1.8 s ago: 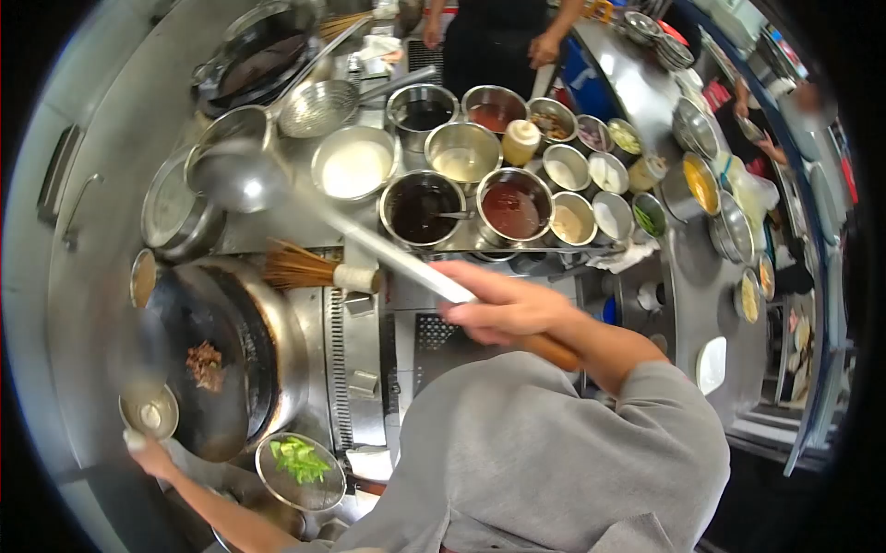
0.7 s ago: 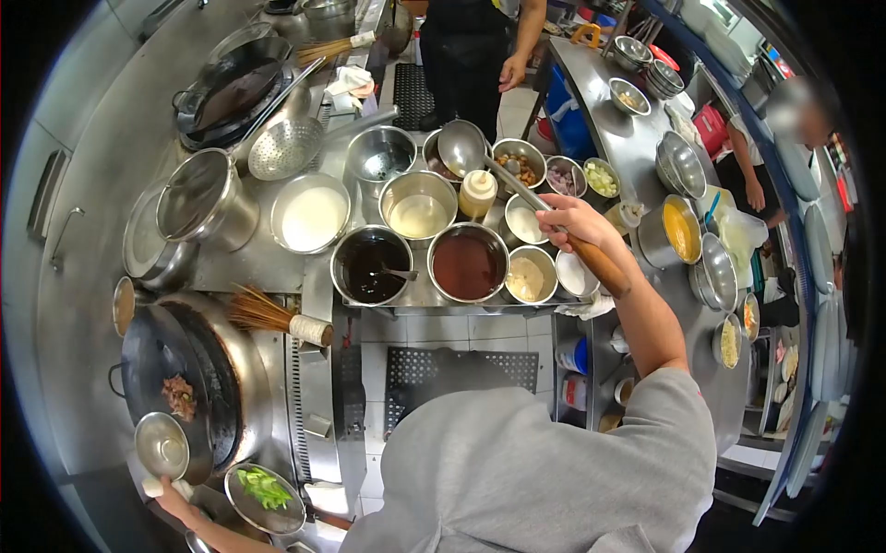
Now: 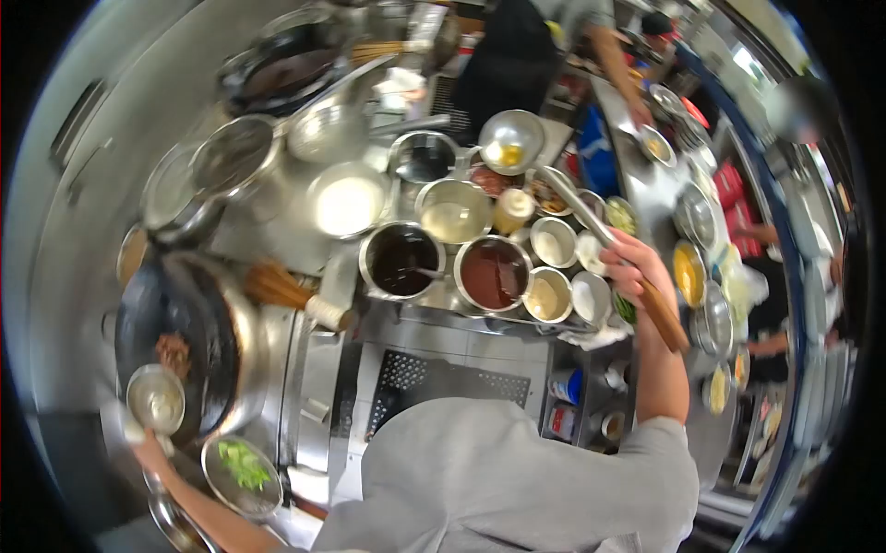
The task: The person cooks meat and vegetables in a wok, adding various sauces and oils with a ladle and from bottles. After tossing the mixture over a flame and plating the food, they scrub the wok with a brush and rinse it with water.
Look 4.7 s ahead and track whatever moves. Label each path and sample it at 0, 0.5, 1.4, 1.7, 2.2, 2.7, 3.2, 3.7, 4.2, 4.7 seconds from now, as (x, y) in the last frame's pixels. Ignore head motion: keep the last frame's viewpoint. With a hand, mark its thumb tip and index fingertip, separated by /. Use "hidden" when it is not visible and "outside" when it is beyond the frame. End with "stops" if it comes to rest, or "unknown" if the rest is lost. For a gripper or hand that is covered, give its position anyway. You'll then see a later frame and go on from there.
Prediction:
steel ladle with wooden handle: (579, 212) (231, 329) (182, 280) (184, 205) (166, 208) (170, 268) (184, 339) (171, 328) (174, 334) (174, 341)
small steel bowl: (155, 400) (154, 371) (106, 377) (150, 501) outside outside (672, 502) hidden hidden hidden
white cloth: (141, 435) (136, 397) (112, 401) (192, 531) outside outside outside outside (257, 507) (209, 399)
left hand: (148, 428)/(139, 435) (146, 392)/(134, 400) (114, 404)/(96, 402) (178, 515)/(179, 514) outside outside (649, 501)/(657, 502) outside (254, 497)/(245, 502) (217, 394)/(203, 398)
right hand: (618, 240)/(603, 232) (309, 363)/(282, 331) (225, 305)/(204, 275) (194, 232)/(191, 203) (171, 212)/(176, 210) (164, 302)/(162, 311) (183, 312)/(180, 319) (209, 345)/(189, 330) (221, 332)/(189, 321) (217, 350)/(189, 329)

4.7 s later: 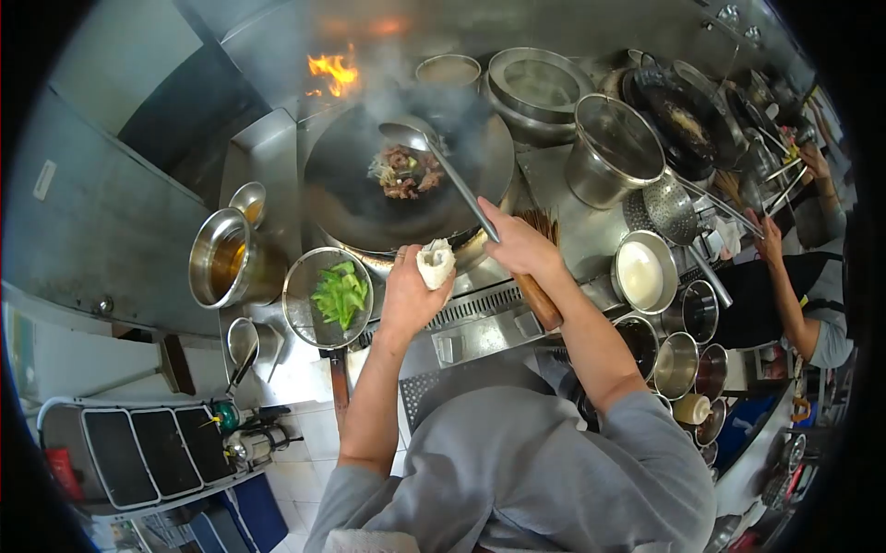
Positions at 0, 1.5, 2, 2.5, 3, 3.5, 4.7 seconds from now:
steel ladle with wooden handle: (464, 191) (448, 206) (448, 223) (458, 230) (472, 197) (493, 172) (589, 108)
white cloth: (435, 263) (398, 320) (360, 338) (379, 269) (404, 262) (416, 256) (407, 330)
left hand: (449, 272)/(429, 253) (433, 323)/(410, 298) (408, 327)/(392, 301) (431, 266)/(410, 242) (435, 266)/(422, 254) (436, 266)/(423, 252) (428, 337)/(400, 301)
right hand: (493, 248)/(485, 201) (487, 256)/(476, 208) (491, 283)/(477, 227) (490, 292)/(486, 238) (505, 260)/(498, 209) (520, 243)/(520, 189) (597, 128)/(598, 123)

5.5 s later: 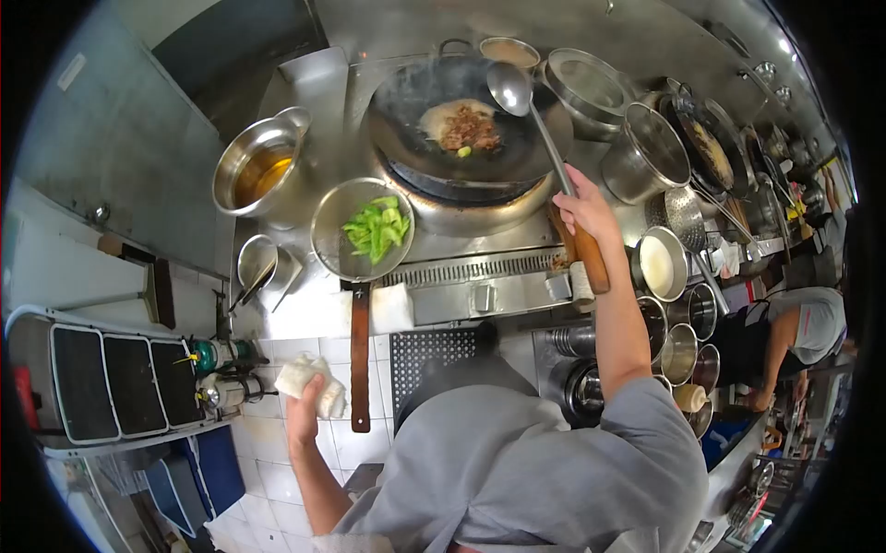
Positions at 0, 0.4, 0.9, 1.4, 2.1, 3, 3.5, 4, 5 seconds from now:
steel ladle with wooden handle: (551, 155) (558, 189) (535, 172) (559, 155) (574, 209) (704, 381) (721, 387) (720, 389) (703, 417)
white cloth: (309, 383) (340, 396) (417, 262) (362, 359) (366, 341) (435, 305) stops
mesh strainer with wooden handle: (363, 229) (352, 235) (443, 101) (305, 143) (369, 222) stops
green pepper pieces: (375, 228) (368, 232) (441, 115) (475, 127) stops
metal sauce spoon: hidden hidden hidden hidden hidden (656, 363) (662, 352) (646, 338) (653, 345)
left hand: (314, 375)/(304, 359) (352, 401)/(345, 381) (431, 269)/(421, 250) (377, 355)/(359, 348) (379, 339)/(374, 326) (632, 382)/(647, 363) (652, 352)/(650, 346) (627, 334)/(625, 325) (625, 330)/(621, 330)
right hand: (555, 198)/(560, 165) (554, 233)/(561, 200) (529, 208)/(527, 181) (579, 218)/(577, 169) (553, 292)/(563, 258) (689, 404)/(695, 389) (705, 421)/(709, 402) (702, 419)/(707, 402) (687, 461)/(688, 435)

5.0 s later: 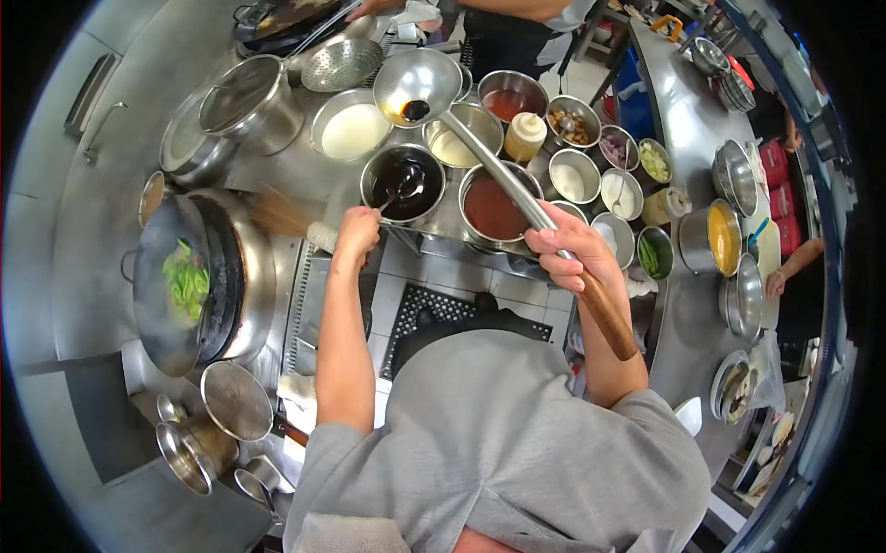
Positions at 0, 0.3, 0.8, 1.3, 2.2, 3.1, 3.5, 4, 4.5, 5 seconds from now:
steel ladle with wooden handle: (498, 174) (502, 178) (497, 210) (496, 224) (544, 188) (299, 218) (156, 299) (168, 297) (160, 280) (162, 289)
green pepper pieces: (186, 279) (186, 279) (186, 279) (186, 279) (186, 279) (186, 279) (186, 279) (198, 287) (188, 291) (181, 300)
browned meat pieces: hidden hidden hidden hidden hidden hidden hidden (170, 302) (153, 308) (146, 332)
metal sauce spoon: (390, 200) (378, 220) (362, 185) (369, 184) (388, 204) stops
squeeze bottle of yellow liquid: (525, 137) (525, 137) (525, 137) (525, 137) (525, 137) (362, 245) (286, 306) (289, 306) (241, 373) (191, 404)
left hand: (380, 214)/(379, 219) (360, 239)/(366, 248) (344, 219)/(344, 224) (346, 219)/(347, 227) (392, 212)/(376, 204) (495, 129)/(465, 99) (300, 317)/(256, 307) (295, 318)/(266, 310) (251, 372)/(222, 369) (201, 403)/(180, 408)
right hand: (549, 231)/(520, 202) (550, 232)/(522, 205) (539, 258)/(511, 231) (535, 274)/(509, 244) (574, 241)/(543, 215) (464, 148)/(389, 162) (191, 284)/(187, 276) (216, 284)/(197, 268) (193, 274)/(193, 270) (193, 288)/(195, 285)

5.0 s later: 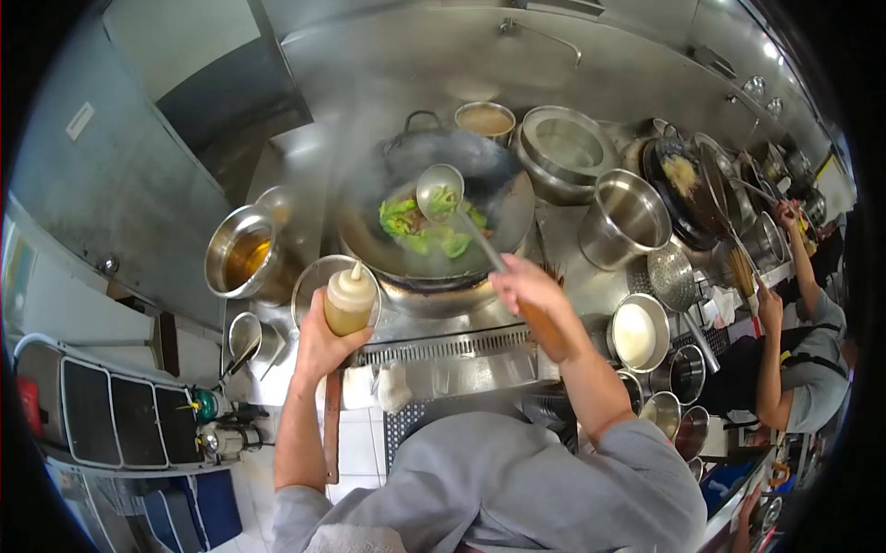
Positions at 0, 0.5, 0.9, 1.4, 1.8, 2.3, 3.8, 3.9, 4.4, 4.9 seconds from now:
steel ladle with wooden handle: (485, 246) (485, 258) (489, 270) (490, 270) (484, 272) (480, 268) (488, 282) (488, 282) (488, 282) (472, 265)
browned meat pieces: (411, 218) (445, 227) (477, 235) stops
squeeze bottle of yellow liquid: (349, 301) (382, 204) (369, 200) (356, 201) (351, 199) (349, 188) (700, 473) (689, 470) (679, 468) (669, 466)
squeeze bottle of dark sauce: hidden hidden hidden hidden hidden hidden outside outside (683, 523) (375, 321)
left hand: (370, 330)/(342, 293) (375, 228)/(372, 195) (367, 215)/(378, 189) (356, 216)/(365, 189) (350, 216)/(360, 188) (348, 207)/(351, 174) (690, 497)/(708, 468) (680, 491)/(698, 465) (650, 543)/(695, 496) (397, 362)/(365, 317)
right hand: (491, 279)/(489, 274) (497, 311)/(493, 274) (496, 318)/(491, 282) (498, 317)/(492, 282) (493, 318)/(485, 287) (490, 310)/(483, 280) outside outside (660, 540)/(736, 516) (483, 311)/(488, 264)

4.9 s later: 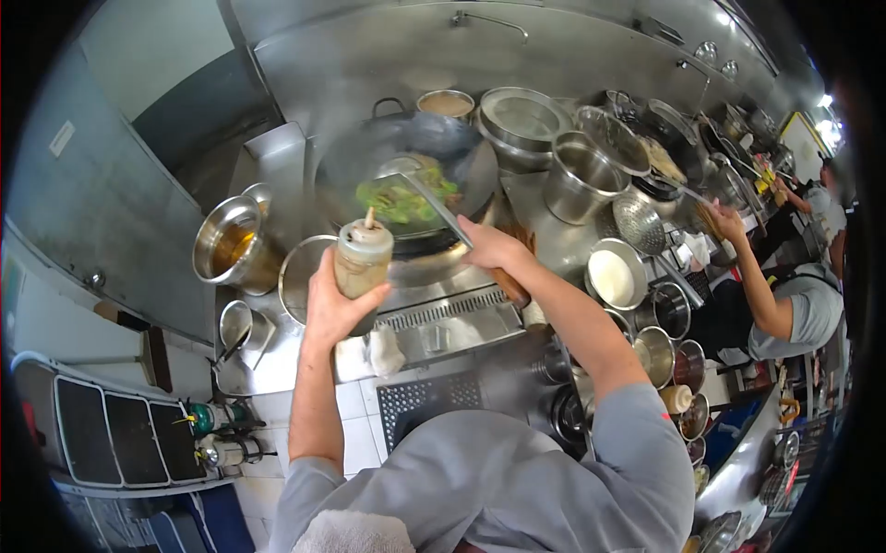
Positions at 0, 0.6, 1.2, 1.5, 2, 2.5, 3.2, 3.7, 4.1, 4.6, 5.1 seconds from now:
steel ladle with wooden handle: (446, 216) (455, 206) (471, 203) (465, 204) (471, 200) (451, 202) (453, 210) (455, 201) (481, 241) stops
squeeze bottle of dark sauce: (363, 259) (362, 184) (359, 172) (356, 170) (354, 174) (304, 231) (361, 184) (339, 163) (558, 335) (699, 515) hidden
left hand: (387, 287)/(354, 251) (364, 208)/(355, 171) (355, 191)/(358, 161) (350, 188)/(353, 157) (358, 195)/(349, 162) (334, 248)/(300, 222) (361, 207)/(352, 172) (361, 181)/(330, 157) (559, 357)/(535, 301) (595, 546)/(623, 529) (546, 486)/(556, 459)
right hand: (461, 255)/(460, 214) (470, 258)/(462, 231) (490, 250)/(476, 232) (487, 251)/(475, 236) (495, 233)/(486, 225) (460, 227)/(456, 218) (473, 265)/(468, 228) (466, 237)/(469, 211) (535, 402)/(613, 310) (692, 509)/(714, 515) (707, 490)/(725, 509)

